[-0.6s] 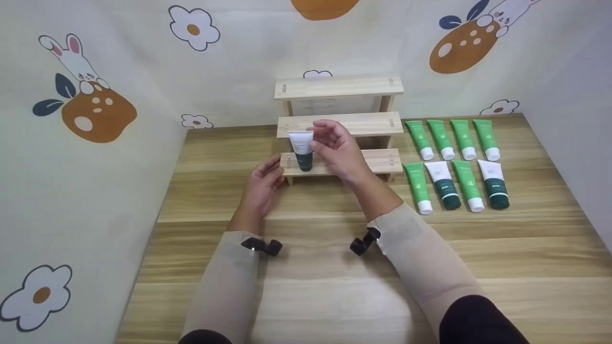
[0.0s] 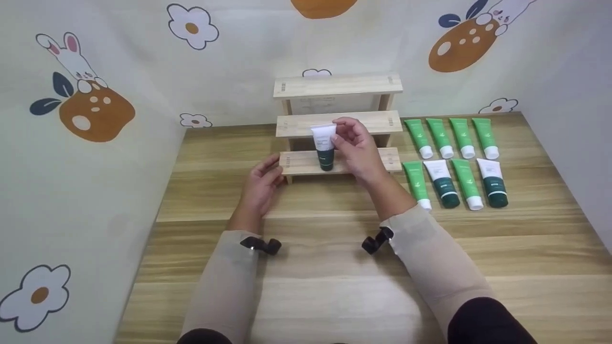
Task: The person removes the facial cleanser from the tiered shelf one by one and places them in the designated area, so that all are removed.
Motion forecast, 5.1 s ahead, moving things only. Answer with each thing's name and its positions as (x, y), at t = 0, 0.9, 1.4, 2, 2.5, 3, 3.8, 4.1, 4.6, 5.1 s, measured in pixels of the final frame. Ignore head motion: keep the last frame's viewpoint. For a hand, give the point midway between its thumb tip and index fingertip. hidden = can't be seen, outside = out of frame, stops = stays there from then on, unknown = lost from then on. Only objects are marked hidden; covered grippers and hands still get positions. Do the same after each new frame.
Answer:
white and dark green cleanser tube: (324, 147) (394, 141) (432, 140) (491, 145) (527, 157) (526, 166) (520, 179) (519, 181) (519, 181) hidden
right hand: (329, 133) (401, 124) (441, 121) (504, 124) (538, 134) (536, 144) (530, 154) (530, 157) (530, 136) (491, 128)

